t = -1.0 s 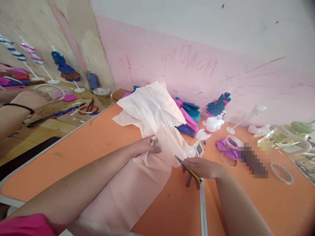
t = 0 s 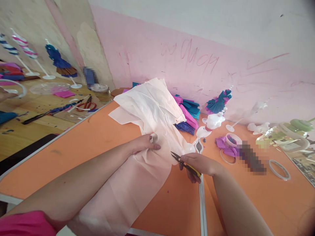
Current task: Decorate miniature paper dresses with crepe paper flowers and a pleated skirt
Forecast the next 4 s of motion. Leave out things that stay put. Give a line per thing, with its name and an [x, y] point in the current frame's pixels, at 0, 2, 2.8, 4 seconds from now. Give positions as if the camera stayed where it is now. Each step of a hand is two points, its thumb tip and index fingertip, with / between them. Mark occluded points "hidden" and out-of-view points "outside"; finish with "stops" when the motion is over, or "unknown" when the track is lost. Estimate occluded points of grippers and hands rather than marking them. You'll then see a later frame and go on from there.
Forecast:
yellow-handled thread snips: [188, 167] [172, 154] [172, 150] [171, 149]
large cream crepe paper sheet: [152, 118] [156, 123] stops
left hand: [162, 148]/[159, 142] [165, 148]/[162, 143] [165, 145]/[163, 141] [166, 147]/[165, 140]
right hand: [181, 157]/[183, 169] [175, 151]/[172, 161] [177, 149]/[172, 156] [175, 149]/[172, 156]

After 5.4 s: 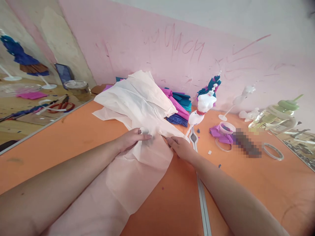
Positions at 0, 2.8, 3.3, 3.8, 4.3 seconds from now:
yellow-handled thread snips: [166, 138] [165, 140] [162, 139] [163, 136] [163, 131]
right hand: [167, 139]/[171, 148] [167, 138]/[170, 149] [165, 137]/[168, 148] [166, 135]/[172, 146] [164, 130]/[170, 144]

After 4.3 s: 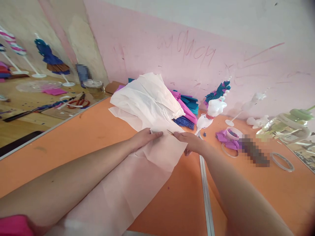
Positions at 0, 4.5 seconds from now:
yellow-handled thread snips: [172, 133] [184, 132]
large cream crepe paper sheet: [150, 110] [180, 105]
left hand: [163, 135]/[165, 136] [163, 142]/[164, 136]
right hand: [173, 132]/[177, 146] [179, 135]/[182, 141]

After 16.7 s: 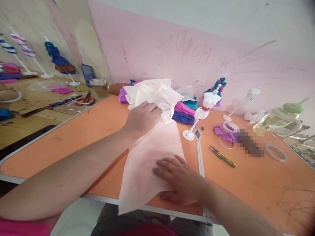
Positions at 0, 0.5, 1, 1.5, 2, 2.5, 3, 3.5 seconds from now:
smaller cream crepe paper piece: [150, 157] [155, 150] [167, 136] [163, 140] [162, 138] [163, 137] [166, 138] [173, 147]
left hand: [157, 115]/[159, 115] [170, 123]/[169, 110] [168, 175]/[167, 161] [149, 164]/[147, 169] [157, 161]/[158, 161] [153, 155]/[155, 159] [153, 154]/[156, 157] [155, 154]/[154, 157]
right hand: [162, 198]/[154, 170] [165, 185]/[160, 161] [170, 177]/[166, 157] [176, 169]/[176, 168] [179, 163]/[175, 159] [179, 159]/[174, 153] [179, 157]/[177, 156] [180, 157]/[178, 156]

